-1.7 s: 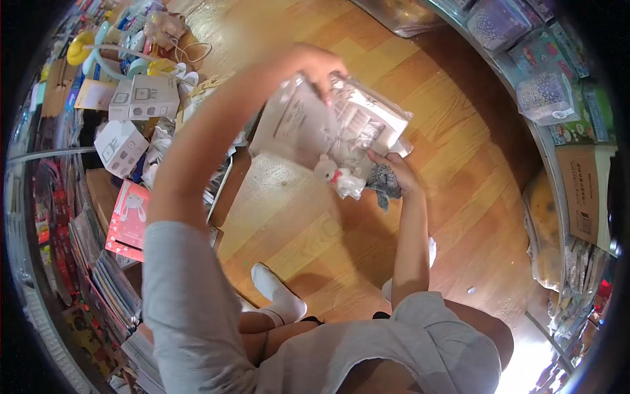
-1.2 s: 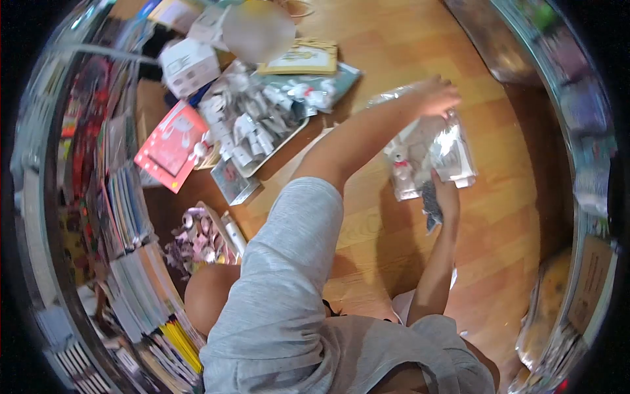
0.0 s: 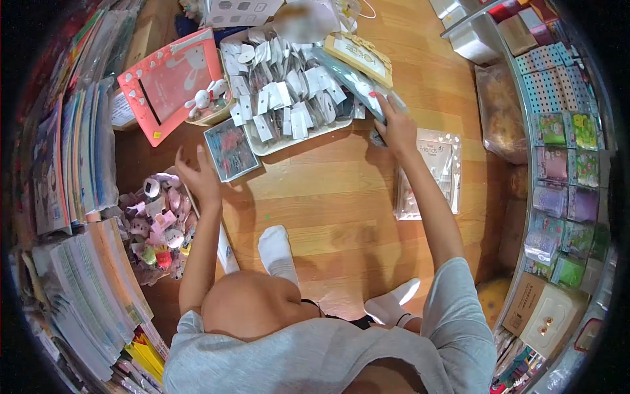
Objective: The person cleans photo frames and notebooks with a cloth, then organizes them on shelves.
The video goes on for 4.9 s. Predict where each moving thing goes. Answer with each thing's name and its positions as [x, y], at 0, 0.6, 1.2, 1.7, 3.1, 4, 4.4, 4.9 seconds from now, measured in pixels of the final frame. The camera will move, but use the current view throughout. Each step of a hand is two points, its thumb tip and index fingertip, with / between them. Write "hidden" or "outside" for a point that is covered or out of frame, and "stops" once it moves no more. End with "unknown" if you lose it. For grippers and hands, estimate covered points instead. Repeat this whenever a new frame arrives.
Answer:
gray cleaning cloth: [378, 136] [384, 229] [315, 155] [410, 123] [351, 208] [362, 207] [419, 194] [444, 161]
teal rabbit photo frame: [356, 84] [333, 143] [333, 131] [338, 148] [474, 169] [481, 187] stops
yellow carved photo frame: [360, 57] [360, 57] [360, 57] [360, 57] [360, 57] [360, 57] [387, 66] [452, 138]
left hand: [201, 148]/[186, 148] [306, 167]/[314, 155] [321, 185]/[326, 160] [285, 165]/[285, 154] [423, 114]/[391, 110] [407, 84]/[392, 96] [388, 80]/[374, 70] [432, 153]/[429, 137]
right hand: [379, 121]/[379, 93] [374, 222]/[378, 194] [311, 149]/[310, 124] [426, 114]/[413, 100] [350, 205]/[345, 198] [364, 205]/[361, 195] [426, 196]/[428, 180] [445, 159]/[458, 140]

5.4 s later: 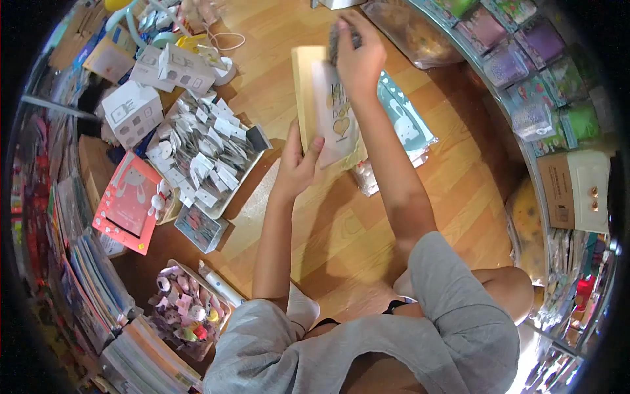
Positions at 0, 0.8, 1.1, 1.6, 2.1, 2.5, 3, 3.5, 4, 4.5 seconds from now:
beige bear photo frame in plastic wrap: [418, 158] [418, 158] [418, 158] [418, 158] [418, 158] [418, 158] [418, 158] [418, 158] [427, 156] [419, 182]
gray cleaning cloth: [341, 41] [371, 97] [276, 170] [286, 155] [274, 125] [317, 112] [419, 171] [451, 169] stops
teal rabbit photo frame: [402, 120] [402, 120] [402, 120] [402, 120] [402, 120] [402, 120] [402, 120] [402, 120] [407, 126] [414, 143]
yellow carved photo frame: [330, 108] [314, 112] [276, 153] [293, 160] [311, 168] [284, 167] [329, 122] [387, 113] [380, 118] [385, 137]
left hand: [322, 135]/[314, 110] [288, 116]/[288, 112] [281, 144]/[297, 141] [325, 135]/[343, 141] [325, 142]/[347, 139] [302, 147]/[324, 141] [317, 116]/[330, 124] [359, 112]/[364, 121] [339, 135]/[335, 150] [351, 141]/[351, 144]
right hand: [336, 30]/[336, 23] [367, 89]/[347, 93] [274, 204]/[261, 167] [292, 174]/[272, 153] [274, 144]/[259, 121] [325, 136]/[310, 107] [415, 172]/[412, 171] [435, 130]/[432, 130] [414, 106]/[397, 113] [413, 145]/[410, 131]

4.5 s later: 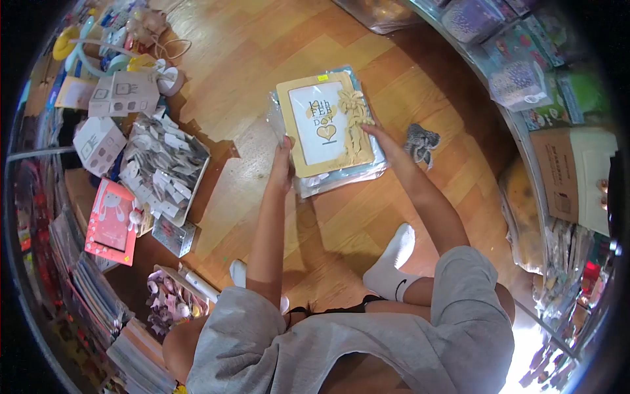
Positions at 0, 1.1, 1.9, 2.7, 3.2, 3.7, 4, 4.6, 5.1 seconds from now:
beige bear photo frame in plastic wrap: [340, 184] [331, 180] [319, 229] [528, 286] [582, 294] [591, 286] [591, 272] [590, 259] [588, 255]
cream photo frame in plastic wrap: hidden [327, 189] [312, 231] [510, 280] [573, 288] [583, 281] [581, 268] [579, 256] [575, 249]
teal rabbit photo frame: [330, 136] [332, 141] [332, 182] [554, 331] [587, 289] [596, 280] [596, 265] [594, 251] [594, 243]
yellow carved photo frame: [327, 123] [326, 123] [333, 162] [541, 347] [599, 278] hidden [606, 244] [602, 225] [601, 218]
left hand: [281, 137]/[293, 136] [280, 130]/[288, 130] [286, 153]/[301, 151] [546, 361]/[566, 314] unknown
right hand: [361, 127]/[362, 110] [371, 138]/[366, 129] [372, 207]/[381, 186] [514, 372]/[516, 353] [590, 301]/[590, 287] [603, 268]/[601, 257] [603, 253]/[599, 240] [602, 230]/[602, 225] [596, 226]/[596, 221]

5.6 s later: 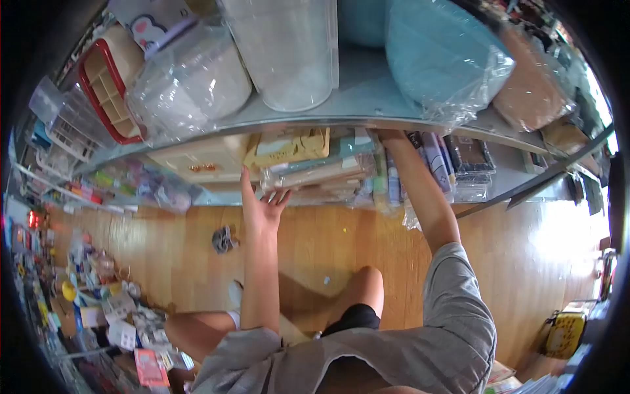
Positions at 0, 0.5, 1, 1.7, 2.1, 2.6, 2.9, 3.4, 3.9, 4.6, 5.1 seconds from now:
beige bear photo frame in plastic wrap: [315, 176] [328, 184] [332, 171] [331, 157] [322, 154] [328, 154] [336, 154] [333, 155] [330, 160] [328, 159] [324, 158]
teal rabbit photo frame: [335, 156] [336, 154] [340, 146] [330, 144] [325, 141] [335, 138] [345, 138] [349, 137] [354, 139] [363, 134] [325, 144]
yellow carved photo frame: [288, 146] [290, 153] [294, 144] [293, 144] [294, 138] [295, 136] [303, 138] [304, 138] [303, 143] [309, 138] [313, 117]
left hand: [246, 170]/[257, 180] [270, 165]/[274, 164] [272, 156]/[276, 156] [266, 153]/[274, 147] [265, 146]/[275, 147] [274, 148]/[284, 150] [290, 150]/[281, 161] [294, 147]/[277, 154] [298, 147]/[276, 158] [289, 144]/[268, 155] [274, 178]/[276, 172]
right hand: [369, 99]/[365, 94] [366, 115]/[366, 105] [364, 104]/[361, 89] [364, 114]/[365, 97] [372, 122]/[374, 112] [360, 138]/[357, 128] [372, 143]/[366, 137] [372, 136]/[363, 137] [381, 105]/[370, 105] [387, 107]/[375, 106] [378, 127]/[364, 128]

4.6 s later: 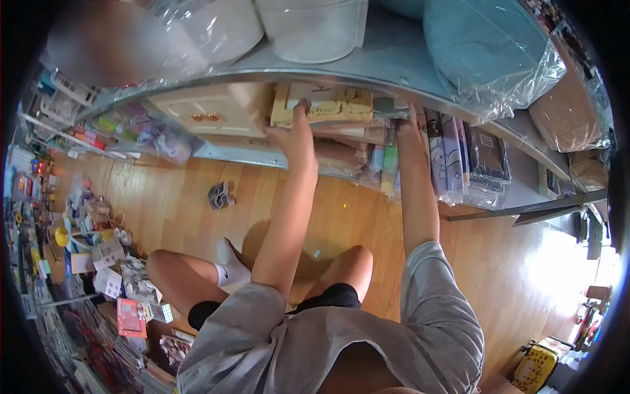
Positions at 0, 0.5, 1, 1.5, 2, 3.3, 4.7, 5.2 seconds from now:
beige bear photo frame in plastic wrap: [340, 128] [328, 131] [337, 121] [354, 128] [323, 127] [321, 144] [295, 147] [295, 147]
teal rabbit photo frame: [382, 108] [334, 115] [339, 106] [356, 112] [366, 137] [353, 118] [297, 126] [297, 126]
yellow carved photo frame: [323, 102] [331, 81] [337, 75] [350, 82] [372, 94] [307, 95] [259, 121] [259, 121]
left hand: [299, 104]/[276, 113] [278, 138]/[282, 133] [303, 129]/[286, 115] [326, 138]/[323, 131] [340, 154]/[329, 137] [282, 140]/[267, 128] unknown
right hand: [413, 88]/[400, 84] [399, 105]/[385, 103] [395, 103]/[389, 100] [403, 107]/[402, 98] [404, 114]/[402, 106] [401, 84]/[392, 81] [384, 301]/[388, 237] unknown

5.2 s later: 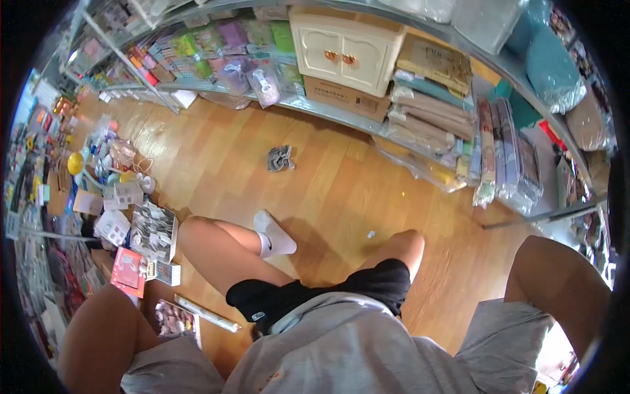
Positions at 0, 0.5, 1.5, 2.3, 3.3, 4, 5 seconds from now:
purple patterned cup in plastic wrap: [264, 86] [264, 86] [193, 77] [158, 33] hidden hidden hidden
purple cup in clear packaging: [232, 77] [232, 77] [232, 77] [232, 77] [232, 77] [219, 79] [165, 40]

